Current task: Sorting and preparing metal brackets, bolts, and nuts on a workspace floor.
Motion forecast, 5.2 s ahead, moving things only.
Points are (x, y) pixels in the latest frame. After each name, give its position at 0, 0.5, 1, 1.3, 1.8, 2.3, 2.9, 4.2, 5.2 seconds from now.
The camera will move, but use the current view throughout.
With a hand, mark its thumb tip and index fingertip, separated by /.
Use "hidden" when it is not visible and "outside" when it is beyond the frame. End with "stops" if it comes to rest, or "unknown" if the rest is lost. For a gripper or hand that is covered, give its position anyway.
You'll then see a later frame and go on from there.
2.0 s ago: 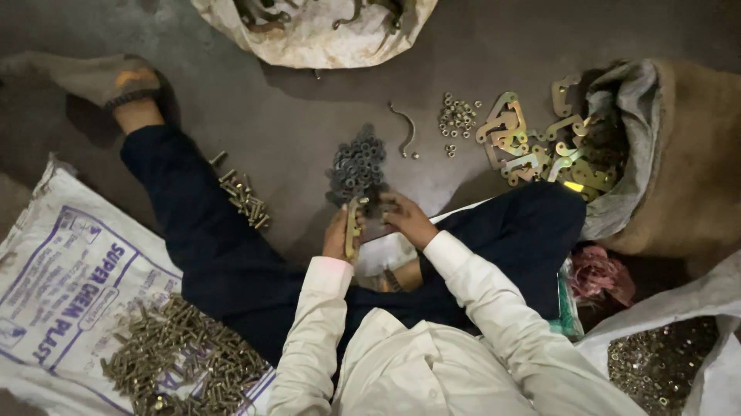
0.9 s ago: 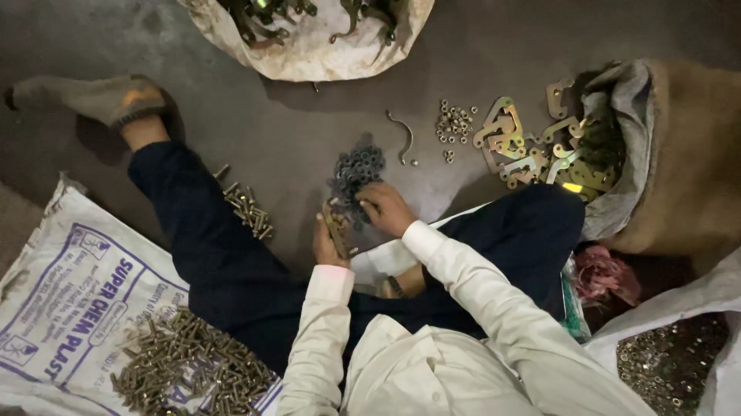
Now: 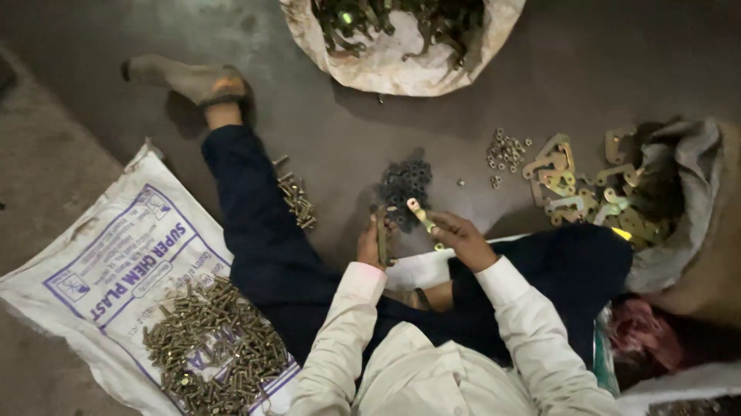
brass bracket and clamp assembly: (382, 237) (382, 245) (387, 240) (387, 234) (394, 258) (398, 248) (398, 238) (405, 235) (397, 237)
curved metal half clamp: (425, 222) (407, 230) (401, 241) (403, 235) (404, 255) (399, 238) (396, 228) (418, 234) (406, 235)
small metal nut: (494, 185) (494, 185) (494, 185) (494, 185) (494, 185) (494, 185) (497, 186) hidden (406, 227)
left hand: (371, 218)/(388, 224) (373, 222)/(386, 221) (375, 218)/(392, 218) (355, 222)/(383, 210) (387, 226)/(408, 234) (397, 245)/(403, 228) (397, 239)/(396, 216) (416, 249)/(398, 215) (418, 249)/(395, 216)
right hand: (435, 232)/(427, 217) (416, 237)/(407, 225) (405, 241)/(403, 227) (410, 240)/(405, 228) (399, 274)/(401, 224) (458, 207)/(463, 198) (501, 187)/(501, 180) (409, 241)/(422, 218) (405, 229)/(410, 220)

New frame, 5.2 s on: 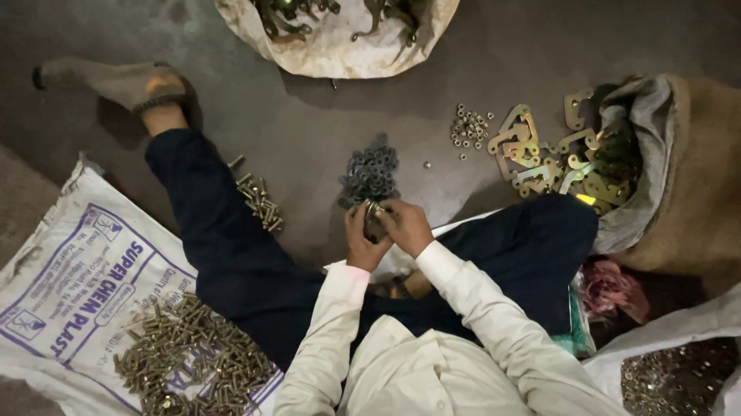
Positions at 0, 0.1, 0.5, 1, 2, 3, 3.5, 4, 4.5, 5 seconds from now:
brass bracket and clamp assembly: (370, 222) (369, 219) (350, 216) (348, 211) (346, 214) hidden hidden (362, 237) (359, 233) (368, 237)
curved metal half clamp: (379, 220) (376, 217) (347, 208) (348, 207) (344, 210) hidden hidden hidden (371, 225) (376, 234)
left hand: (394, 232)/(366, 201) (393, 232)/(366, 201) (367, 218)/(342, 196) stops
right hand: (378, 213)/(382, 203) (377, 209)/(382, 205) (397, 214)/(394, 204) (381, 240)/(366, 231) (369, 250)/(374, 238) unknown

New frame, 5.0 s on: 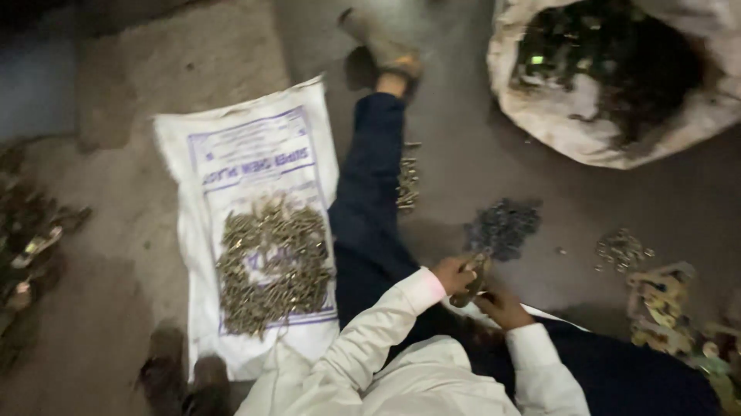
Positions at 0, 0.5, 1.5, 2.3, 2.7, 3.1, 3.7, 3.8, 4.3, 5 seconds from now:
brass bracket and clamp assembly: (472, 278) (263, 169) hidden hidden hidden hidden hidden hidden hidden hidden
curved metal half clamp: (480, 281) (267, 163) hidden hidden hidden hidden hidden hidden hidden hidden
curved metal half clamp: (533, 147) (533, 147) (533, 147) (533, 147) (542, 147) (586, 203) (606, 200) stops
stained white sack of clamps: (614, 69) (614, 69) (614, 69) (614, 69) (614, 69) (614, 69) (614, 69) (606, 56) (608, 59) (626, 55)
left hand: (473, 272)/(478, 262) (305, 202)/(301, 186) (412, 226)/(412, 216) (501, 175)/(500, 159) (533, 159)/(539, 149) (545, 199)/(560, 194) (565, 167)/(580, 121) (559, 152)/(574, 123) (565, 135)/(573, 133) (555, 49)/(540, 17)
right hand: (475, 297)/(472, 289) (479, 280)/(481, 273) (551, 287)/(558, 281) (575, 254)/(580, 249) (573, 249)/(576, 244) (568, 249)/(568, 244) (568, 248)/(569, 242) (571, 248)/(571, 242) (571, 248)/(572, 241) (570, 254)/(570, 247)

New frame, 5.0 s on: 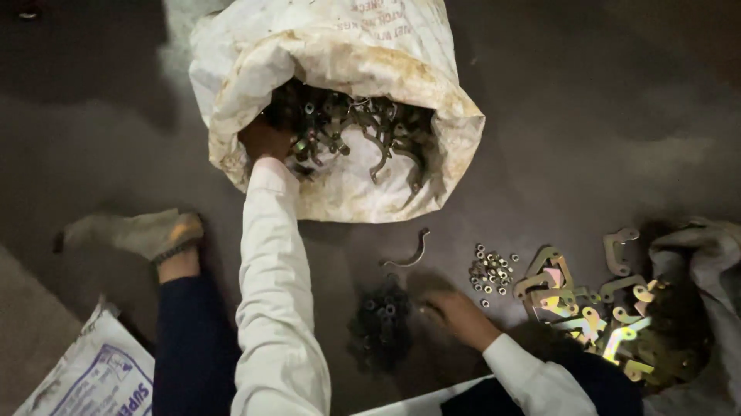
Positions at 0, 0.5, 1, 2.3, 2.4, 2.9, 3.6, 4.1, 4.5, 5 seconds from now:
bunch of curved metal clamps: (292, 125) (284, 126) (285, 126) (287, 141) (289, 151) (319, 176) (325, 181) (335, 194) (356, 201) (378, 217)
left hand: (290, 116)/(252, 101) (280, 106)/(253, 96) (261, 103)/(249, 98) (296, 156)/(283, 148) (314, 183)/(309, 175) (323, 153)/(309, 161) (314, 130)/(287, 110) (333, 159)/(310, 148) (387, 229)/(384, 197) (367, 120)/(322, 89)

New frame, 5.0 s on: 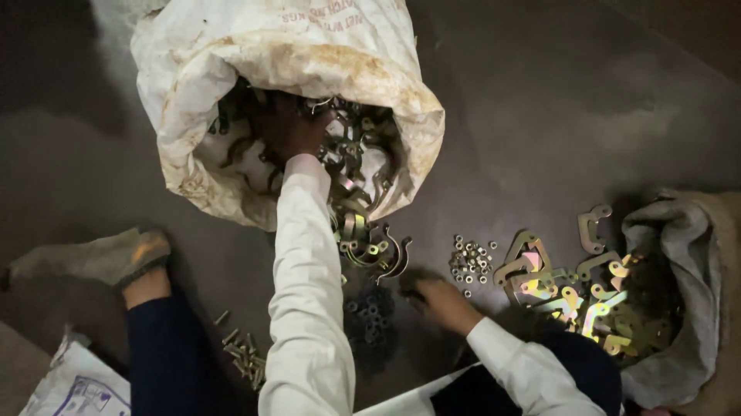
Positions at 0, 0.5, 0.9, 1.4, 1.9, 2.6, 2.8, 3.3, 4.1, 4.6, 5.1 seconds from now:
stained white sack of clamps: (289, 110) (289, 110) (289, 110) (289, 110) (289, 110) (285, 109) (323, 160) stops
bunch of curved metal clamps: (353, 214) (353, 214) (353, 214) (351, 206) (350, 234) (350, 234) (362, 224) (340, 229) stops
curved brass half clamp: hidden hidden hidden hidden hidden hidden hidden hidden (365, 277) outside outside
left hand: (333, 118)/(283, 91) (329, 121)/(280, 98) (318, 130)/(286, 106) (361, 218)/(349, 192) (313, 209)/(305, 188) (310, 181)/(298, 177) (338, 203)/(328, 191) (312, 365)/(310, 350) (349, 381)/(346, 366) (243, 413)/(253, 392) outside/(239, 409)
right hand: (410, 302)/(405, 289) (410, 302)/(405, 290) (409, 300)/(405, 288) (406, 295)/(404, 285) (406, 293)/(403, 282) (405, 288)/(403, 278) (403, 285)/(401, 275) (394, 284)/(393, 271) (362, 294)/(369, 281) (288, 373)/(293, 353) (219, 348)/(204, 320)

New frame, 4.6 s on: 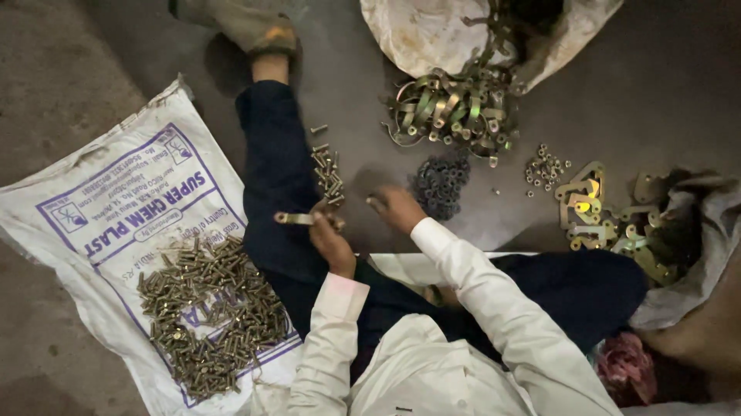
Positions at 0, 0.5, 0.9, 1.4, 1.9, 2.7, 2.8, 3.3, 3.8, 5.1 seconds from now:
curved brass half clamp: (303, 218) (290, 220) (299, 210) (330, 199) (357, 198) (380, 207) (383, 208) (400, 215) (396, 229) (394, 220)
brass bolt: hidden hidden hidden hidden hidden (343, 164) (345, 167) (431, 202) (422, 212) (399, 207)
left hand: (321, 213)/(332, 203) (299, 219)/(317, 209) (307, 211)/(327, 205) (334, 206)/(346, 202) (363, 204)/(368, 206) (389, 219)/(392, 216) (391, 218)/(392, 216) (397, 219)/(399, 223) (402, 226)/(405, 237) (394, 215)/(397, 199)
right hand: (369, 201)/(374, 190) (310, 157)/(307, 127) (327, 168)/(322, 154) (373, 169)/(367, 163) (251, 288)/(223, 279) (350, 174)/(345, 163) (354, 174)/(351, 167) (430, 201)/(429, 193) (430, 220)/(430, 205) (441, 213)/(452, 200)

